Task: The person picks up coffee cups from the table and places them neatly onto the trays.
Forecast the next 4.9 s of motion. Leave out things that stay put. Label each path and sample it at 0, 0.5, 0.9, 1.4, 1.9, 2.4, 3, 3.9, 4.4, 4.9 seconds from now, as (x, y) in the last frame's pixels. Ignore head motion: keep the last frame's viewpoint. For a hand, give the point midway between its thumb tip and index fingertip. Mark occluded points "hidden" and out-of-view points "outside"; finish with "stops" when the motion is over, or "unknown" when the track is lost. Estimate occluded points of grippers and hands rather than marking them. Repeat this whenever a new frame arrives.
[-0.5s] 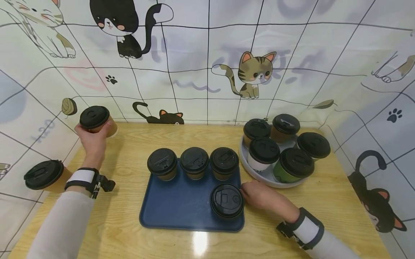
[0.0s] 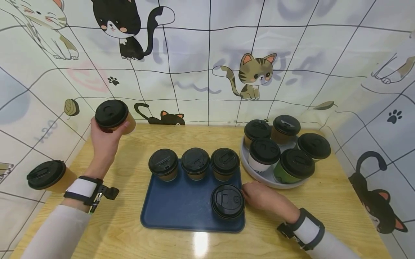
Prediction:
brown coffee cup with black lid: (115, 117) (132, 119) (148, 126) (165, 148) (179, 177) (186, 192) (192, 199) stops
left hand: (119, 117) (136, 119) (151, 129) (168, 149) (184, 179) (191, 195) (194, 201) (188, 200) (173, 192) (126, 164)

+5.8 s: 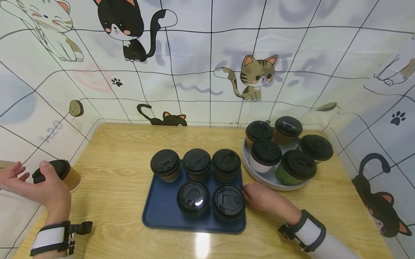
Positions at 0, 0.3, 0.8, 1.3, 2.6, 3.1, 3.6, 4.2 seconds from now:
brown coffee cup with black lid: (57, 176) (57, 176) (57, 176) (56, 176) (68, 153) (89, 151) (121, 154) (144, 177)
left hand: (32, 162) (31, 169) (48, 172) (53, 172) (69, 149) (86, 151) (115, 157) (142, 179)

